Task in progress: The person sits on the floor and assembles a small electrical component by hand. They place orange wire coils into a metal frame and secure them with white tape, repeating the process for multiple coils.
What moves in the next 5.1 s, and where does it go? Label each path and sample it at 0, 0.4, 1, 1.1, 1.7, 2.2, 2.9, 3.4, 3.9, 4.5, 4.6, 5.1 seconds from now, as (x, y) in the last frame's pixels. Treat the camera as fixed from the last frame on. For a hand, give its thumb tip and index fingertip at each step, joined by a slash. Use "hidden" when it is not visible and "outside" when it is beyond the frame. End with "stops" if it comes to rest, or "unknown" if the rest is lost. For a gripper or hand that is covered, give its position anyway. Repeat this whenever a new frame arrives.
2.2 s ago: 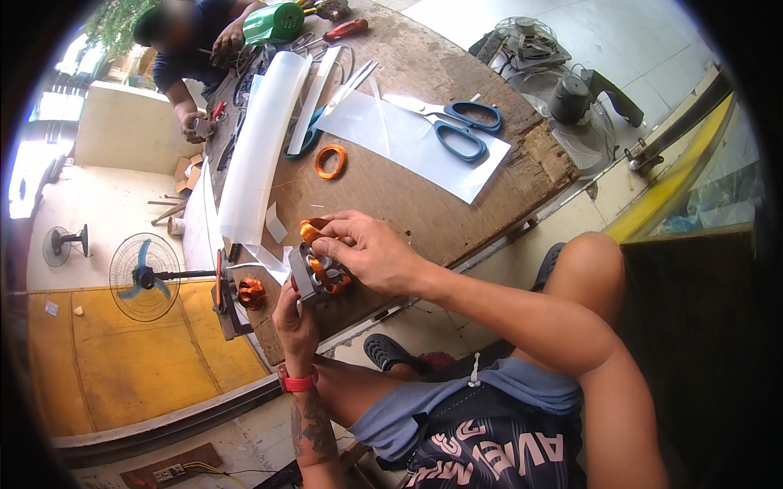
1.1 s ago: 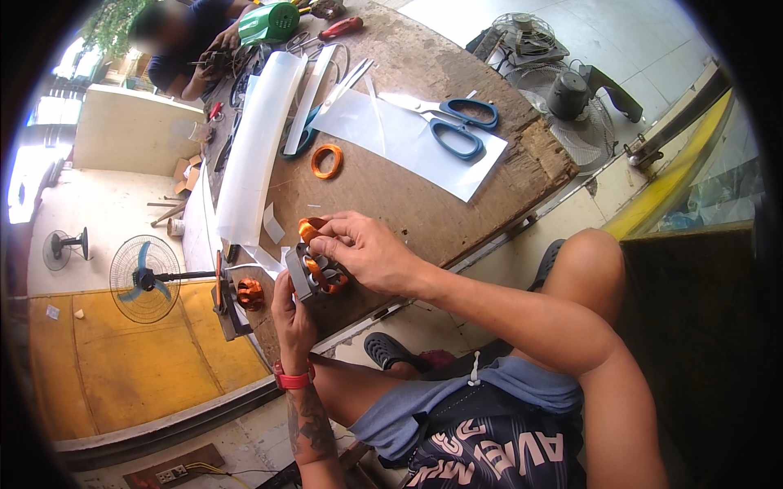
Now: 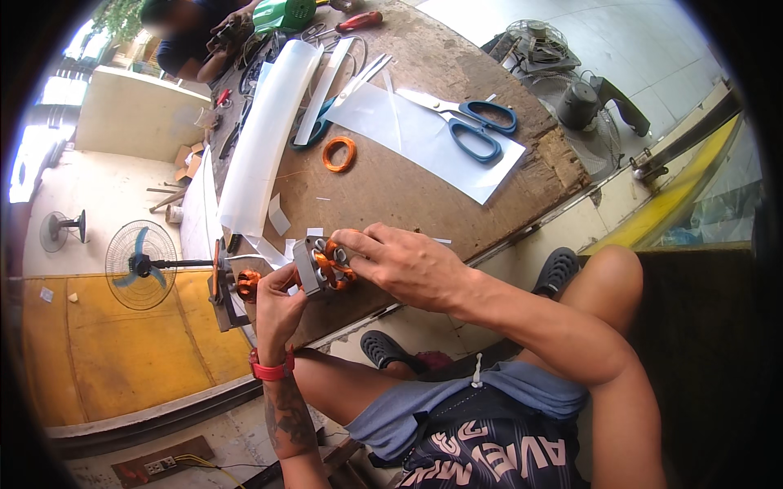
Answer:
right hand: (372, 269)/(357, 256) (371, 268)/(358, 254) (374, 271)/(361, 256) (373, 270)/(360, 255) (365, 272)/(353, 259) (364, 275)/(357, 261) (362, 271)/(352, 259) (354, 270)/(341, 255) (353, 272)/(341, 258) stops

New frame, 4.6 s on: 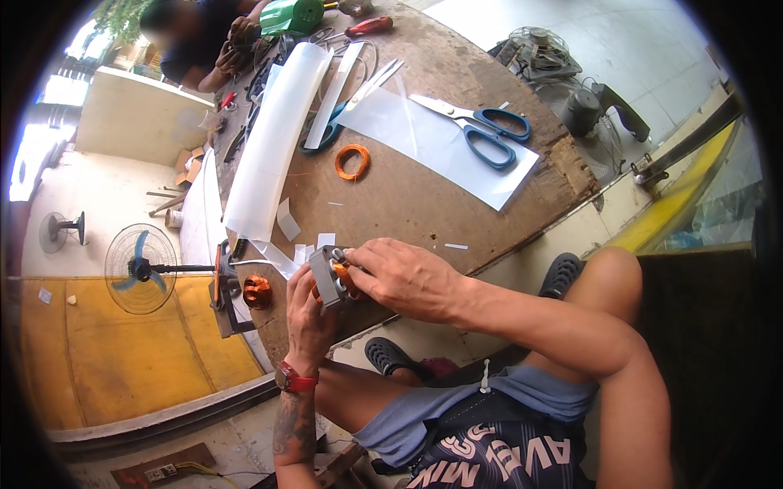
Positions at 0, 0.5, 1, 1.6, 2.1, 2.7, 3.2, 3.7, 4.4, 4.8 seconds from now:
left hand: (333, 297)/(332, 273) (325, 298)/(329, 269) (325, 296)/(326, 276) (327, 295)/(320, 268) (330, 297)/(333, 274) (326, 294)/(329, 271) (322, 293)/(315, 265) (325, 297)/(329, 275) (331, 300)/(328, 273) (323, 302)/(331, 282)
right hand: (365, 282)/(355, 266) (364, 283)/(354, 267) (372, 281)/(364, 268) (358, 279)/(354, 266) (362, 288)/(354, 271) (367, 279)/(359, 268) (366, 276)/(364, 269) (365, 280)/(355, 270) (378, 275)/(372, 270) (388, 276)/(366, 267)

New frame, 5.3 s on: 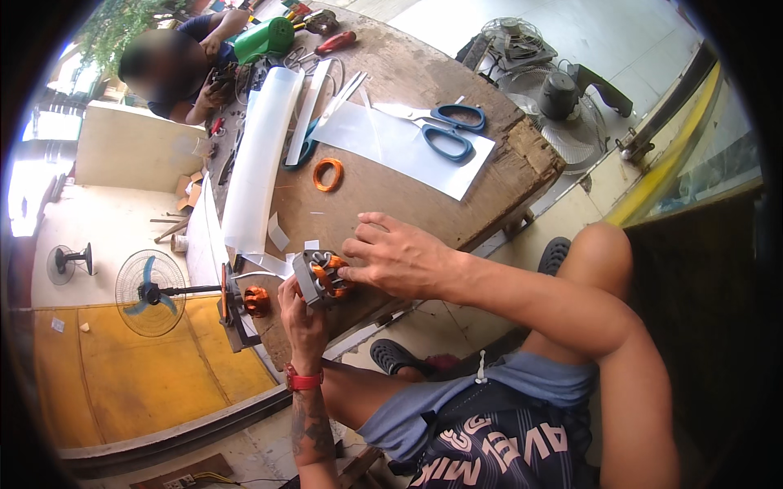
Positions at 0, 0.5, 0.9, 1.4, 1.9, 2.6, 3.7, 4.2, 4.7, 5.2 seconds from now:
left hand: (320, 299)/(313, 277) (307, 294)/(297, 276) (311, 295)/(302, 277) (314, 287)/(308, 273) (326, 291)/(314, 275) stops
right hand: (361, 275)/(349, 269) (344, 267)/(337, 256) (342, 267)/(341, 260) (341, 270)/(341, 263) (340, 281)/(339, 274) (343, 274)/(339, 262) (341, 265)/(337, 256) (337, 262)/(334, 253) (338, 269)/(330, 256) (342, 270)/(332, 253)

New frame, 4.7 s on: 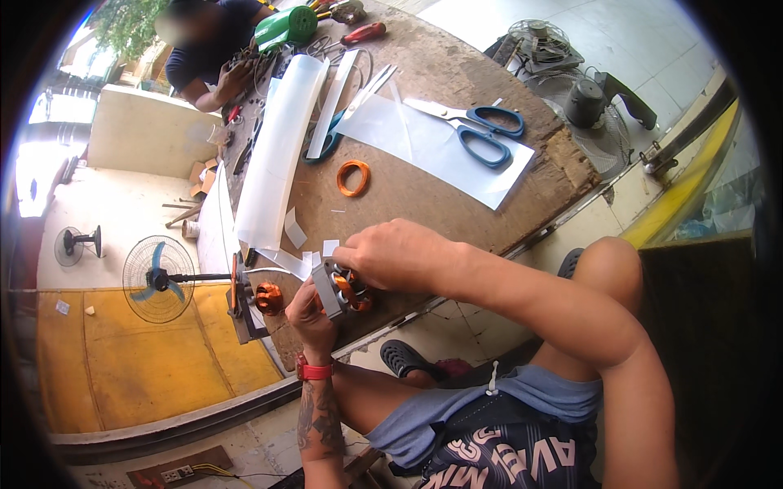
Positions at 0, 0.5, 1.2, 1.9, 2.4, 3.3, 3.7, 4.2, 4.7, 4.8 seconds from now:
metal stator frame with copper windings: (340, 287) (340, 284) (338, 286) (338, 283) (337, 292) (341, 294) (342, 291) (341, 291) (331, 272) (331, 270)
left hand: (337, 294)/(329, 281) (337, 293)/(327, 279) (345, 293)/(325, 274) (339, 297)/(334, 281) (343, 296)/(335, 277) (329, 303)/(322, 283) (373, 323)/(341, 300) (370, 325)/(293, 278) (314, 252)/(318, 251) (311, 252)/(317, 250)
right hand: (359, 271)/(351, 257) (362, 273)/(352, 254) (359, 281)/(351, 268) (361, 278)/(355, 268) (358, 286)/(356, 278) (367, 280)/(362, 266) (389, 292)/(381, 278) (395, 304)/(373, 264) (348, 297)/(352, 248) (349, 293)/(354, 248)

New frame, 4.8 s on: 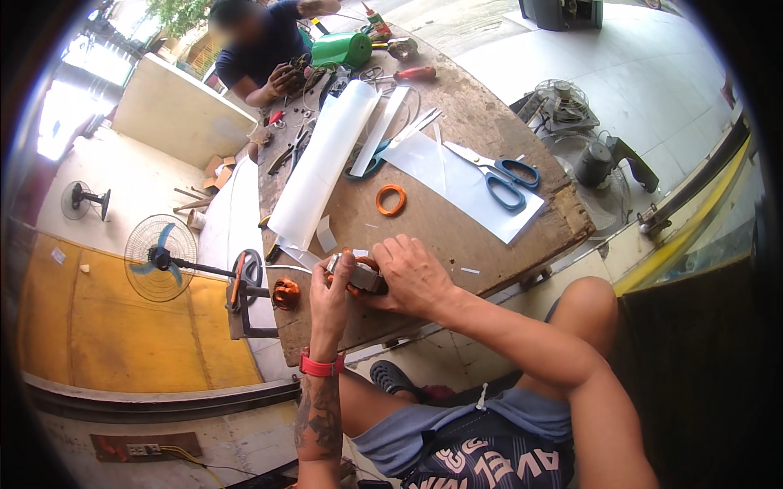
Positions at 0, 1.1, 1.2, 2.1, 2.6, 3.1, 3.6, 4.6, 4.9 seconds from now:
small white insulation paper piece: (327, 300) (327, 300) (327, 300) (327, 300) (327, 300) (338, 317) (328, 301) (388, 323) (387, 322)
left hand: (343, 256)/(343, 258) (366, 330)/(338, 278) (366, 328)/(344, 289) (371, 318)/(349, 293) (346, 319)/(315, 296) (365, 354)/(343, 325) (342, 333)/(326, 306) (384, 335)/(375, 315) (385, 333)/(378, 318)
right hand: (367, 300)/(380, 261) (400, 309)/(384, 288) (401, 309)/(385, 289) (397, 296)/(385, 287) (413, 300)/(397, 272) (425, 292)/(416, 271) (422, 292)/(414, 273) (402, 326)/(389, 311) (399, 326)/(390, 310)

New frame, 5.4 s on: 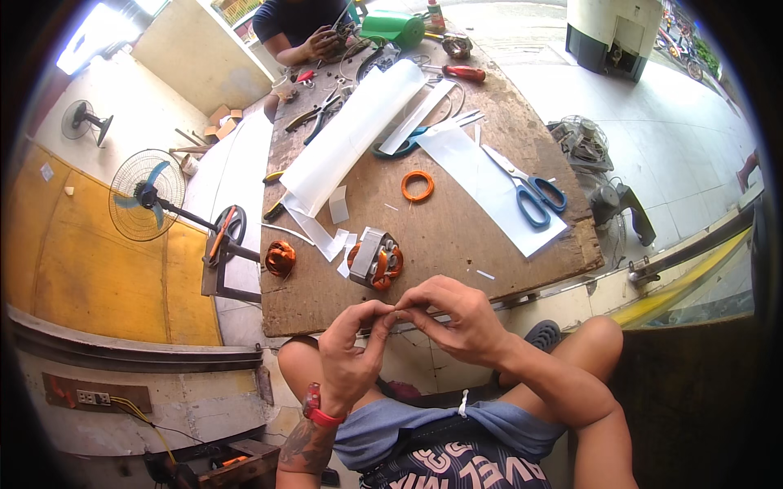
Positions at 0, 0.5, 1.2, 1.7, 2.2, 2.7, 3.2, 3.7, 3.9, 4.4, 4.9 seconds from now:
small white insulation paper piece: (398, 311) (394, 308) (394, 310) (385, 323) (420, 268) (428, 255) (436, 244) stops
left hand: (387, 317)/(385, 305) (387, 320)/(382, 292) (387, 323)/(382, 301) (376, 331)/(374, 315) (376, 319)/(339, 276) (376, 299)/(357, 259) (363, 300)/(359, 261) (355, 287)/(364, 260) stops
right hand: (407, 316)/(403, 299) (409, 313)/(400, 294) (408, 316)/(397, 296) (397, 343)/(393, 310) (423, 282)/(426, 266) (384, 281)/(388, 270) (419, 288)/(412, 270) (402, 309)/(381, 286) (404, 308)/(387, 284) (403, 303)/(396, 278) (418, 291)/(409, 268)

